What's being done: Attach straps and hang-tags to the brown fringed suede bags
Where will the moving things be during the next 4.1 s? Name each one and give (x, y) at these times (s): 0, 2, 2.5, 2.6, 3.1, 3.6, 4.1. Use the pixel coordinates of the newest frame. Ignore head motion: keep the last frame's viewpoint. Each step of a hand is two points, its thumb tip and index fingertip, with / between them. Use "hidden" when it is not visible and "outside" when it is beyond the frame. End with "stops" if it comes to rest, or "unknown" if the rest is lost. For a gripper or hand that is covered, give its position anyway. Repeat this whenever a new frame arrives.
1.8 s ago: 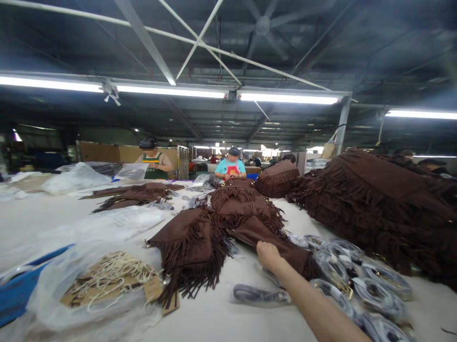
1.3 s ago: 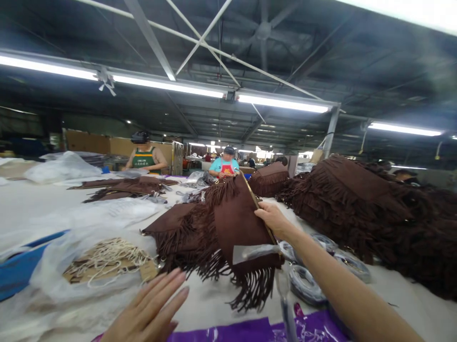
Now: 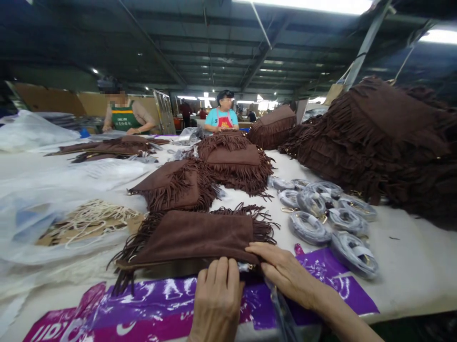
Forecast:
left hand: (237, 274)/(233, 259) (199, 262)/(193, 263) outside/(16, 280) (20, 296)/(49, 272) (57, 277)/(68, 277) (58, 276)/(71, 274) (37, 290)/(54, 265)

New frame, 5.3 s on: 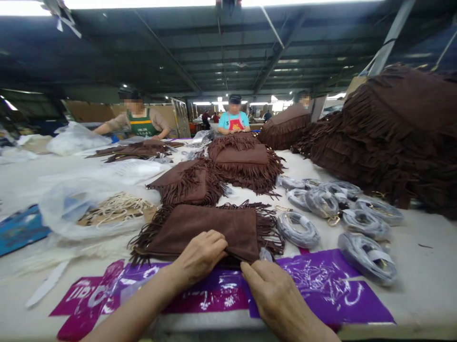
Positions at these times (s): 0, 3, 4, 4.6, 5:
left hand: (226, 250)/(224, 251) (228, 236)/(234, 234) (143, 260)/(142, 261) (227, 234)/(233, 230) (233, 238)/(245, 233)
right hand: (254, 278)/(240, 267) (248, 248)/(249, 251) (247, 246)/(246, 253) (246, 242)/(249, 250) (248, 258)/(240, 248)

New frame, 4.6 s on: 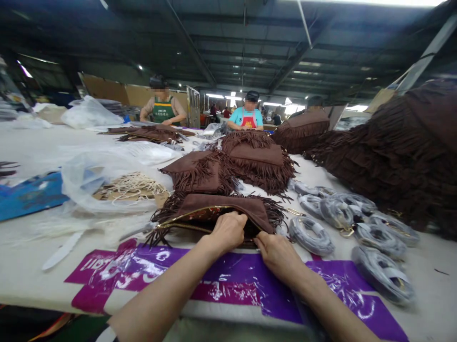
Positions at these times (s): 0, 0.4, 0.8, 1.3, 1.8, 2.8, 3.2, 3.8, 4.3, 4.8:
left hand: (239, 228)/(243, 225) (244, 233)/(256, 229) (243, 235)/(259, 232) (245, 229)/(256, 223) (244, 228)/(253, 224) (241, 226)/(249, 225) (241, 222)/(248, 226) (244, 219)/(249, 223) (244, 222)/(249, 225) (247, 217)/(252, 220)
right hand: (258, 239)/(259, 246) (260, 255)/(253, 243) (261, 245)/(250, 245) (266, 237)/(262, 243) (268, 237)/(266, 247) (263, 233)/(261, 239) (260, 229)/(258, 235) (258, 224)/(256, 227) (261, 222)/(255, 227) (261, 221)/(256, 225)

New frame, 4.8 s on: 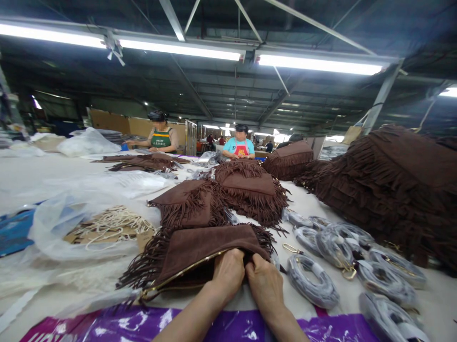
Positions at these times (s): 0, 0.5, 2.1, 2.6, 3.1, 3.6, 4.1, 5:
coiled plastic-wrapped strap: (313, 279) (313, 279) (313, 279) (306, 272) (248, 317) (196, 332) outside outside
left hand: (240, 259)/(246, 262) (239, 261)/(246, 260) (232, 281)/(235, 285) (343, 299)/(321, 282) outside outside/(227, 321) (222, 298)/(226, 297) (236, 282)/(242, 269)
right hand: (256, 263)/(251, 269) (255, 263)/(251, 271) (243, 284)/(238, 286) (237, 292)/(236, 288) (244, 285)/(240, 290) (249, 290)/(241, 286) (249, 286)/(244, 288) (254, 285)/(248, 283)

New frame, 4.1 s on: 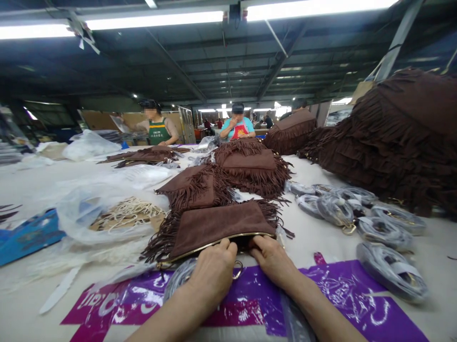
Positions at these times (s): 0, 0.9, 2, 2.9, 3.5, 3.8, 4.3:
coiled plastic-wrapped strap: (189, 282) (189, 282) (189, 282) (206, 268) (211, 269) (214, 268) (215, 272)
left hand: (230, 259)/(235, 259) (242, 247)/(248, 237) (239, 250)/(239, 257) (227, 239)/(227, 243) (235, 245)/(234, 249) (239, 248)/(238, 253) (239, 249)/(240, 251)
right hand: (255, 250)/(250, 251) (259, 248)/(253, 248) (246, 251)/(242, 256) (248, 251)/(244, 257) stops

